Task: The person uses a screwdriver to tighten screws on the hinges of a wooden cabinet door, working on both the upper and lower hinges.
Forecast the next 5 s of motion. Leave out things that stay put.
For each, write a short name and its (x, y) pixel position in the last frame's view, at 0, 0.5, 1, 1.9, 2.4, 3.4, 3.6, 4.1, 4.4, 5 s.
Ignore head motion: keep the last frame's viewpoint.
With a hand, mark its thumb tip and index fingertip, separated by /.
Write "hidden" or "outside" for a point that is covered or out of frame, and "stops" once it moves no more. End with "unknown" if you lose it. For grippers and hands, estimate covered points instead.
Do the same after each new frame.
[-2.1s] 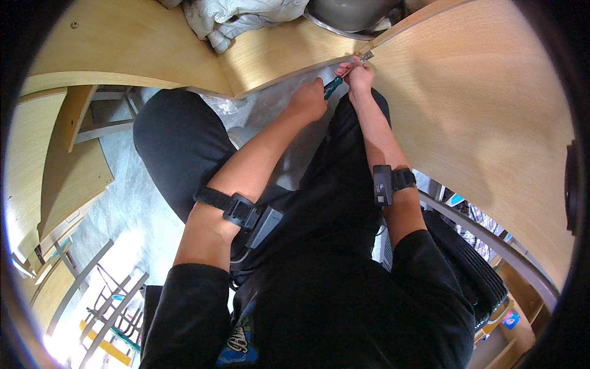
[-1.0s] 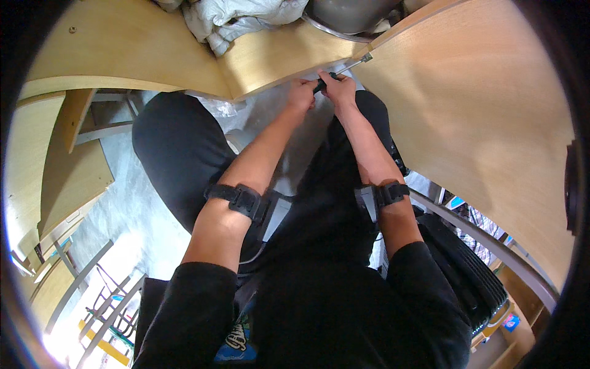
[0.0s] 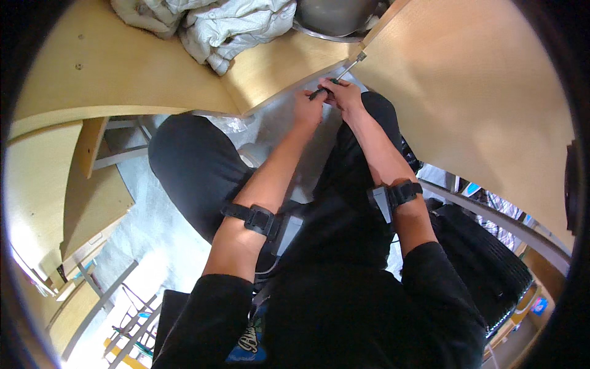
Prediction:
right hand: (325, 80)/(325, 81) (327, 76)/(329, 79) (327, 77)/(328, 81) (326, 77)/(326, 83) (324, 82)/(328, 86) (323, 79)/(326, 82) (327, 75)/(323, 81) (326, 76)/(324, 83) (325, 77)/(327, 84) (341, 67)/(333, 72)

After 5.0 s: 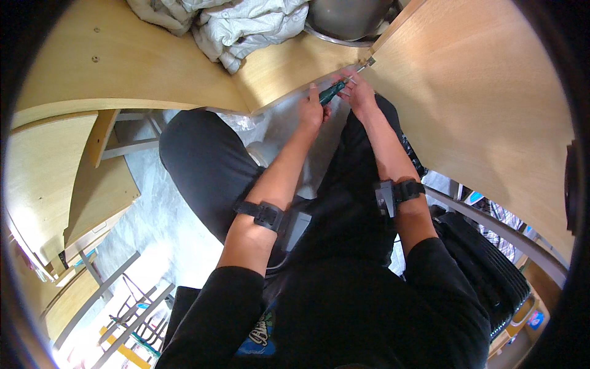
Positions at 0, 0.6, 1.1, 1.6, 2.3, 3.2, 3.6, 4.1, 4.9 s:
green-handled screwdriver: (339, 86) (338, 85) (333, 86) (318, 87) (317, 70) (345, 95) (344, 93) (346, 92) (340, 87)
left hand: (315, 83)/(328, 104) (319, 90)/(326, 99) (317, 92)/(325, 102) (336, 105)/(331, 107) (339, 80)/(338, 86) (325, 105)/(331, 106) (330, 96)/(335, 104) stops
right hand: (349, 70)/(341, 75) (368, 63)/(362, 61) (360, 60)/(355, 62) (381, 41)/(368, 41) (354, 74)/(351, 72) (349, 86)/(344, 84) (351, 85)/(347, 82) (352, 85)/(348, 81) (346, 78)/(346, 80)

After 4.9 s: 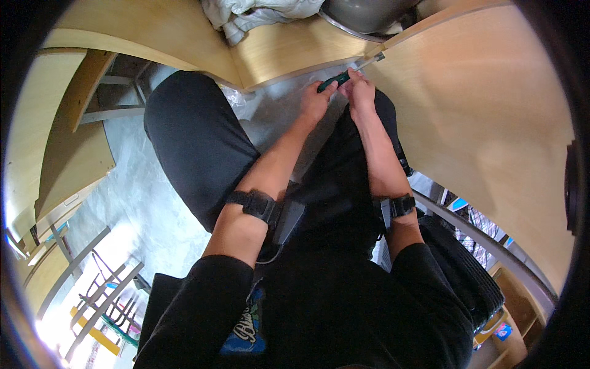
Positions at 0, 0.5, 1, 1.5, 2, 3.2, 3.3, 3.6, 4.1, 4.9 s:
left hand: (336, 83)/(330, 92) (326, 71)/(331, 95) (329, 74)/(333, 95) (326, 72)/(330, 91) (326, 71)/(331, 91) (320, 76)/(327, 91) (321, 78)/(328, 92) (318, 75)/(329, 93) stops
right hand: (350, 69)/(349, 71) (343, 68)/(347, 70) (345, 70)/(342, 66) (340, 69)/(340, 66) (345, 67)/(338, 67) (337, 71)/(337, 74) (338, 71)/(336, 73) (340, 67)/(337, 72) stops

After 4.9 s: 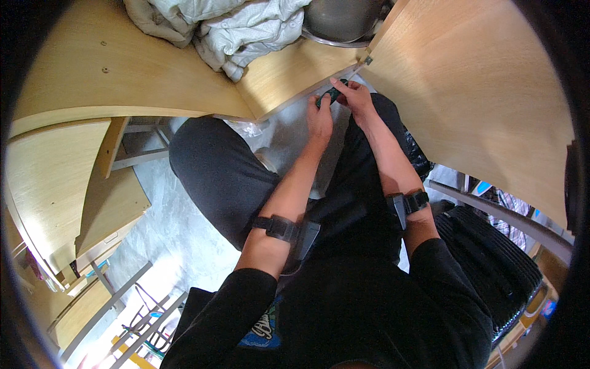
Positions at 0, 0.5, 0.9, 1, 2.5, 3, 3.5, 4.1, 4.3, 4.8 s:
green-handled screwdriver: (338, 88) (344, 93) (348, 92) (346, 92) (350, 91) (332, 98) (320, 93) (324, 88) (326, 89) (298, 76)
left hand: (323, 91)/(330, 107) (325, 92)/(339, 107) (331, 93)/(336, 102) (327, 92)/(334, 101) (342, 97)/(341, 120) (325, 103)/(331, 126) (317, 98)/(329, 120) (321, 93)/(336, 113) (323, 94)/(337, 115) (300, 84)/(321, 94)
right hand: (340, 81)/(341, 83) (343, 83)/(342, 84) (343, 83)/(343, 86) (342, 83)/(341, 84) (371, 61)/(364, 60) (367, 58)/(360, 58) (369, 58)/(361, 59) (374, 59)/(363, 61) (369, 59)/(360, 61) (336, 71)/(332, 74)

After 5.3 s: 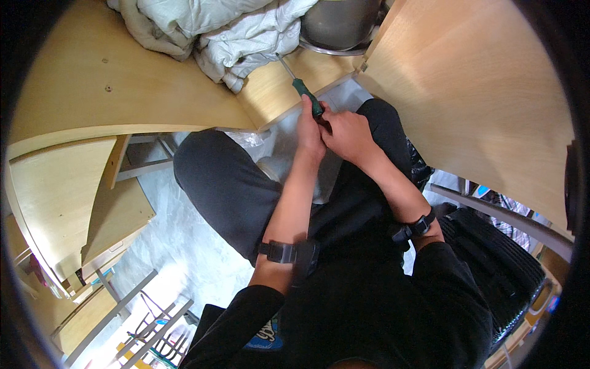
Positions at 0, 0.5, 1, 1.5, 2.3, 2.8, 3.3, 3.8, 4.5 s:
green-handled screwdriver: (300, 86) (354, 105) (385, 94) (378, 121) (354, 136) (347, 162) (380, 203) (491, 55) hidden
left hand: (302, 94)/(322, 103) (346, 114)/(353, 134) (342, 125)/(353, 110) (94, 260)/(84, 235) unknown
right hand: (325, 124)/(328, 120) (361, 90)/(349, 90) (394, 70)/(375, 67) (379, 99)/(367, 100) (352, 115)/(341, 119) (346, 142)/(336, 147) (379, 192)/(363, 202) outside unknown

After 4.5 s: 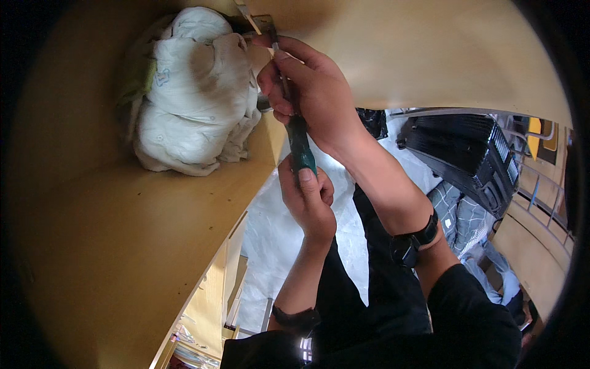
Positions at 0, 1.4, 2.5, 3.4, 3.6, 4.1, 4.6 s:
green-handled screwdriver: (296, 125) (292, 129) (277, 130) (282, 136) (286, 133) (279, 136) (281, 131)
left hand: (303, 166)/(312, 160) (278, 173)/(307, 168) (252, 181)/(285, 177) (261, 183)/(299, 187) (277, 188)/(286, 176) (247, 190)/(291, 205) (254, 189)/(271, 185)
right hand: (285, 54)/(259, 48) (289, 58)/(266, 50) (267, 155)/(269, 149) (285, 161)/(259, 147) (280, 164)/(273, 148) (284, 145)/(259, 138) (281, 150)/(279, 144)

